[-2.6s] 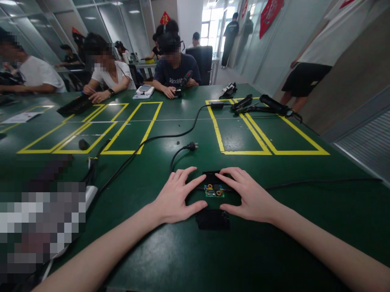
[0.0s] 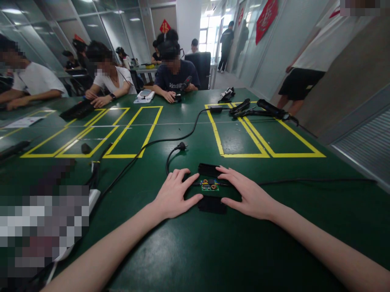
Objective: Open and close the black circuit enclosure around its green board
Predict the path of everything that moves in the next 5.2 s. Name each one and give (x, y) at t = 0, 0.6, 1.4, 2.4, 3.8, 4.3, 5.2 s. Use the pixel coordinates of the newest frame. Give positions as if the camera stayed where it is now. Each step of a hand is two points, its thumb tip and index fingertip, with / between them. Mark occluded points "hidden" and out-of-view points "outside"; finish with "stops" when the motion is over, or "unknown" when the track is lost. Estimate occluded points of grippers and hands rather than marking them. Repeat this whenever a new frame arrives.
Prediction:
green circuit board with attached power cord: (210, 186) (210, 186) (210, 186) (210, 182) (214, 200) (211, 194) (212, 193)
left hand: (202, 196)/(199, 176) (199, 193)/(199, 174) (200, 192)/(200, 173) (193, 182)/(195, 178) (192, 200)/(195, 202) (192, 194)/(194, 196) (195, 188)/(197, 182)
right hand: (221, 198)/(216, 180) (219, 201)/(211, 176) (219, 196)/(210, 173) (228, 184)/(226, 185) (231, 199)/(232, 202) (227, 194)/(225, 197) (225, 186)/(222, 180)

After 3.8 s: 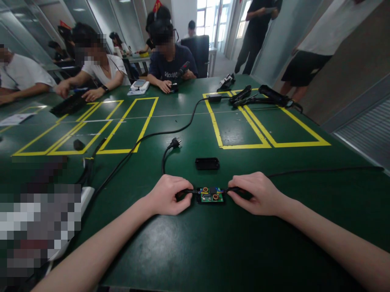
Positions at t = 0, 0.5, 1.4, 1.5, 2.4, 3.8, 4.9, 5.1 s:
black enclosure lid: (207, 163) (207, 163) (207, 163) (207, 163) (207, 172) (207, 173) (208, 179) (209, 188)
left hand: (189, 194)/(192, 197) (189, 188)/(191, 190) (192, 182)/(194, 175) (192, 182)/(196, 172) (192, 183)/(202, 175) (192, 179)/(200, 174) stops
right hand: (229, 192)/(231, 195) (225, 187)/(224, 190) (223, 179)/(220, 173) (223, 179)/(220, 170) (225, 180)/(211, 174) (225, 183)/(210, 170) (231, 183)/(216, 179) (231, 187)/(217, 186)

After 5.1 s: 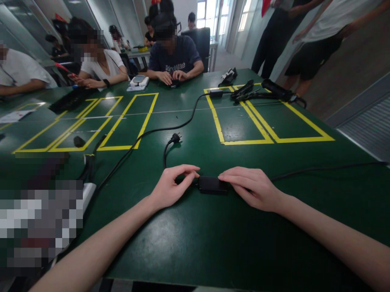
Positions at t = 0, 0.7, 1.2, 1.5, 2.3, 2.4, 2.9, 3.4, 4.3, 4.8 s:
black enclosure lid: (211, 183) (211, 184) (213, 185) (213, 182) (215, 192) (215, 192) (216, 195) (215, 193) (216, 188) (216, 189)
black enclosure base: (213, 191) (213, 192) (214, 193) (214, 192) (217, 201) (218, 201) (218, 203) (218, 202) (218, 197) (218, 197)
left hand: (194, 174)/(201, 172) (204, 193)/(205, 179) (206, 196)/(205, 186) (206, 196)/(205, 182) (209, 201)/(207, 193) (211, 202)/(207, 193) (214, 205)/(208, 194) (220, 206)/(211, 187) (219, 202)/(207, 190) (217, 200)/(207, 186)
right hand: (233, 183)/(219, 182) (229, 182)/(217, 184) (223, 200)/(214, 186) (220, 193)/(211, 182) (219, 201)/(208, 188) (219, 202)/(209, 188) (220, 204)/(212, 192) (220, 202)/(211, 188) (222, 200)/(212, 180) (223, 196)/(214, 183)

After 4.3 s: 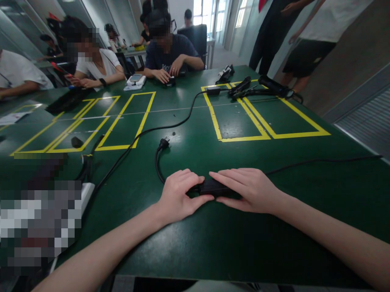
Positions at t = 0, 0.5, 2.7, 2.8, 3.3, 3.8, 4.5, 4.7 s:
black enclosure lid: (213, 185) (214, 185) hidden hidden hidden hidden (208, 177) (207, 173)
black enclosure base: (214, 193) (215, 193) hidden hidden hidden hidden (208, 201) (207, 199)
left hand: (216, 198)/(205, 187) (215, 197)/(205, 183) (198, 183)/(205, 172) (198, 183)/(205, 174) (198, 184)/(206, 176) (199, 184)/(205, 177) (202, 192)/(205, 182) (203, 194)/(206, 174)

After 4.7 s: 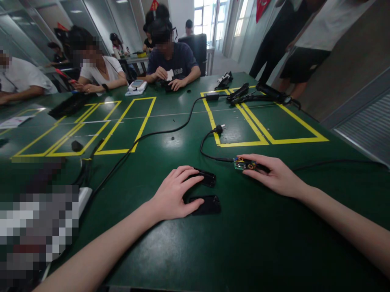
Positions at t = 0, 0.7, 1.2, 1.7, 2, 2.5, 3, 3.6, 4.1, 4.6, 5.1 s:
green circuit board with attached power cord: (245, 164) (220, 184) (204, 185) (204, 185) (204, 184) (205, 183) stops
black enclosure lid: (205, 178) (206, 169) (202, 168) stops
left hand: (201, 200)/(205, 180) (204, 196)/(205, 171) (193, 185)/(183, 192) (192, 184)/(197, 174) (192, 183)/(198, 172) (195, 182)/(196, 170) (195, 181)/(195, 170) (195, 179)/(196, 169) (197, 187)/(197, 174) stops
right hand: (243, 170)/(234, 158) (221, 189)/(209, 178) (212, 191)/(201, 176) (215, 194)/(201, 175) (216, 193)/(200, 176) (216, 195)/(199, 173) (211, 198)/(199, 173) (212, 185)/(204, 169) (215, 177)/(213, 174) (212, 186)/(208, 174) (212, 186)/(207, 175)

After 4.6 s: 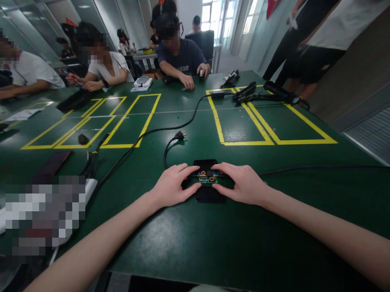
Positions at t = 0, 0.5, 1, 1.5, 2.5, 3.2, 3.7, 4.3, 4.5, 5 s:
green circuit board with attached power cord: (208, 177) (208, 177) (207, 176) (211, 183) (206, 186) (208, 187) (208, 187) (208, 187) (208, 187) hidden
black enclosure lid: (205, 165) (205, 165) (205, 165) (205, 165) (205, 165) (205, 165) (206, 173) (206, 172) (208, 174) (208, 185)
left hand: (199, 184)/(200, 170) (198, 184)/(199, 171) (193, 176)/(193, 176) (194, 180)/(189, 186) (193, 185)/(189, 189) (192, 178)/(193, 164) (193, 173)/(196, 169) (191, 173)/(196, 171) (185, 172)/(195, 175) (186, 172)/(196, 176)
right hand: (215, 183)/(210, 171) (214, 183)/(210, 172) (220, 168)/(231, 181) (224, 171)/(234, 187) (225, 179)/(223, 186) (221, 175)/(223, 170) (216, 176)/(216, 168) (217, 177)/(213, 169) (220, 175)/(213, 169) (225, 173)/(215, 172)

